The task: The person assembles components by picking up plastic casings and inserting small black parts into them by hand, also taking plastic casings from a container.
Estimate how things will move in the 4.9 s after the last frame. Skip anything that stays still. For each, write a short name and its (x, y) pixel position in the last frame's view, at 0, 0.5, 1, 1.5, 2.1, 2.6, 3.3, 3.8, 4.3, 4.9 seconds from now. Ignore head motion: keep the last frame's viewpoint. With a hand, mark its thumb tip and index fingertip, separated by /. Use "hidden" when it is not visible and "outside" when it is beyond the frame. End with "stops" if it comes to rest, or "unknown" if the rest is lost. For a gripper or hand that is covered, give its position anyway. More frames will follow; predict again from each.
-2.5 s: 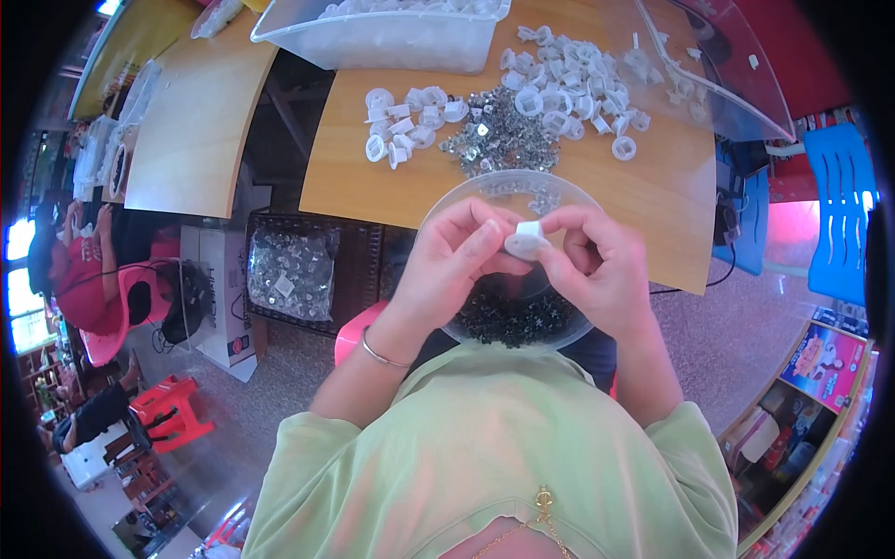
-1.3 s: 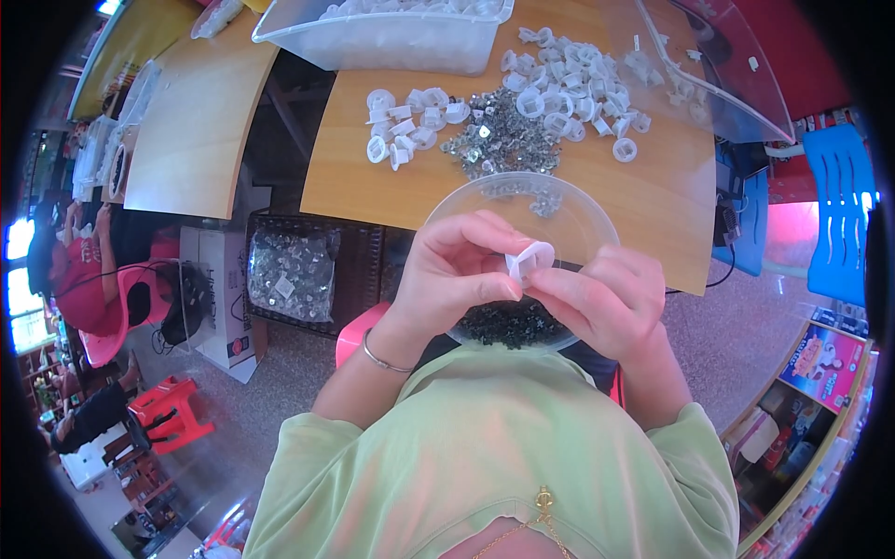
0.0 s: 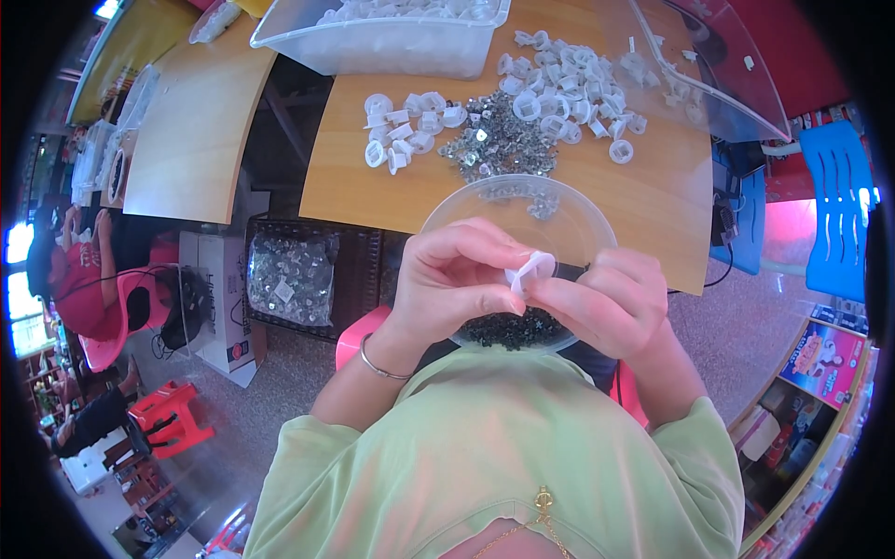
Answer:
white plastic casing: (531, 273) (530, 278) (529, 266) (521, 257) (523, 250) (529, 258) (534, 262) (538, 260) (535, 256) (544, 255)
small black insert: hidden hidden hidden hidden (584, 260) (587, 256) (563, 253) (554, 252) stops
left hand: (518, 316)/(517, 260) (522, 318)/(519, 265) (516, 299)/(512, 253) (501, 278)/(505, 236) (508, 259)/(513, 215) (518, 279)/(520, 243) (520, 269)/(521, 239) (527, 275)/(523, 245) (532, 282)/(529, 247) (535, 280)/(534, 246)
right hand: (559, 295)/(541, 279) (560, 299)/(543, 290) (571, 269)/(568, 247) (555, 296)/(537, 287) (592, 258)/(577, 235) (589, 264)/(596, 246) (571, 257)/(571, 236) (556, 257)/(570, 244) (550, 254)/(565, 245) (552, 260)/(570, 237)

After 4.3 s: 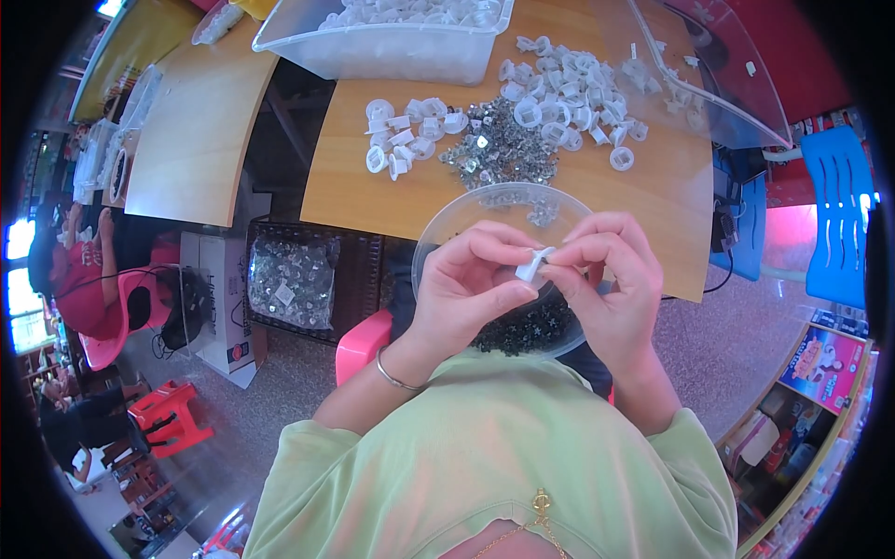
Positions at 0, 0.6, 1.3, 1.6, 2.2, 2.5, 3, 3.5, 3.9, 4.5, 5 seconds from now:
white plastic casing: (534, 266) (543, 264) (536, 255) (533, 251) (530, 246) (530, 244) (532, 242) (526, 247) (534, 258) (629, 172) (727, 66)
small black insert: (544, 260) (550, 259) (541, 245) (536, 243) (533, 253) (530, 251) hidden hidden hidden hidden hidden
left hand: (531, 291)/(528, 257) (534, 289)/(533, 255) (529, 268)/(519, 243) (524, 262)/(516, 240) (519, 260)/(521, 239) (519, 260)/(518, 243) (523, 259)/(519, 247) (519, 258)/(508, 249) (520, 268)/(513, 263) (512, 255)/(522, 235) (468, 221)/(472, 195)
right hand: (549, 264)/(564, 255) (551, 269)/(569, 246) (556, 245)/(555, 226) (550, 253)/(554, 226) (547, 254)/(550, 234) (539, 257)/(550, 231) (536, 251)/(555, 234) (534, 250)/(549, 237) (533, 261)/(555, 248) (647, 176)/(658, 164) (740, 65)/(740, 56)

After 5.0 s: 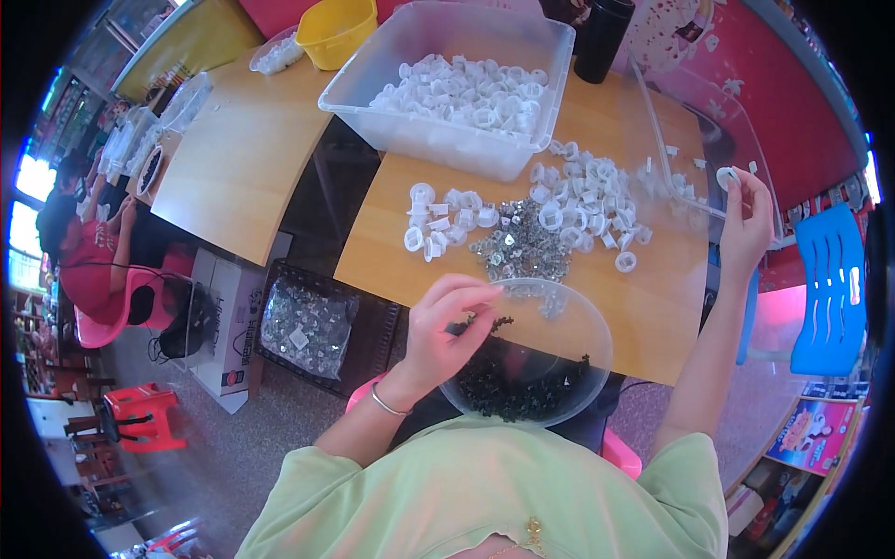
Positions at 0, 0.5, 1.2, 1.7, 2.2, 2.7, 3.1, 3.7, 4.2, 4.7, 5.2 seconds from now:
small black insert: hidden hidden hidden hidden hidden hidden (547, 365) (563, 364) (563, 357) (572, 349) (587, 338)
white plastic casing: hidden hidden hidden hidden hidden hidden hidden hidden hidden (537, 293) (535, 341)
left hand: (492, 308)/(500, 288) (482, 296)/(490, 277) (513, 316)/(522, 299) (517, 347)/(526, 332) (499, 344)/(506, 334) (511, 352)/(523, 347) (519, 333)/(527, 325) (559, 269)/(563, 256) (557, 210)/(552, 202) (531, 284)/(519, 285) (516, 333)/(536, 323)
right hand: (740, 177)/(741, 168) (735, 175)/(735, 162) (504, 404)/(493, 384) (508, 395)/(500, 382) (517, 389)/(509, 379) (526, 393)/(524, 384) (552, 370)/(550, 352) (568, 371)/(566, 358) (571, 361)/(568, 343) (575, 354)/(570, 336) (598, 336)/(589, 325)

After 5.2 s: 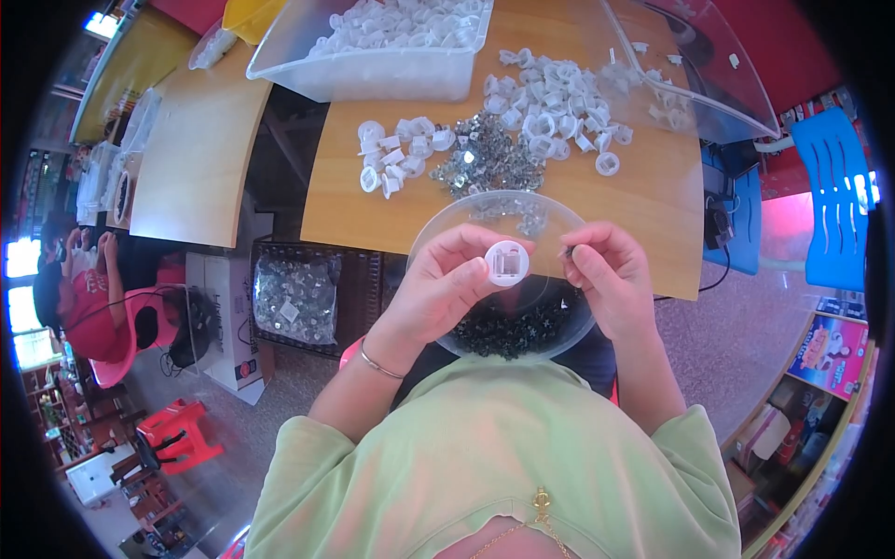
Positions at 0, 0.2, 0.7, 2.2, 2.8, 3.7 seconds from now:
small black insert: (569, 252) (570, 248) (558, 252) (526, 278) (515, 277) (525, 272)
white plastic casing: (506, 263) (505, 259) (506, 261) (513, 276) (513, 281) (519, 281)
left hand: (480, 256)/(505, 241) (480, 253)/(504, 240) (476, 254)/(502, 240) (490, 263)/(517, 243) (493, 263)/(525, 249) (496, 263)/(526, 252)
right hand: (582, 248)/(569, 236) (581, 243)/(572, 234) (569, 256)/(562, 235) (538, 276)/(543, 264) (526, 278)/(532, 263) (535, 272)/(543, 260)

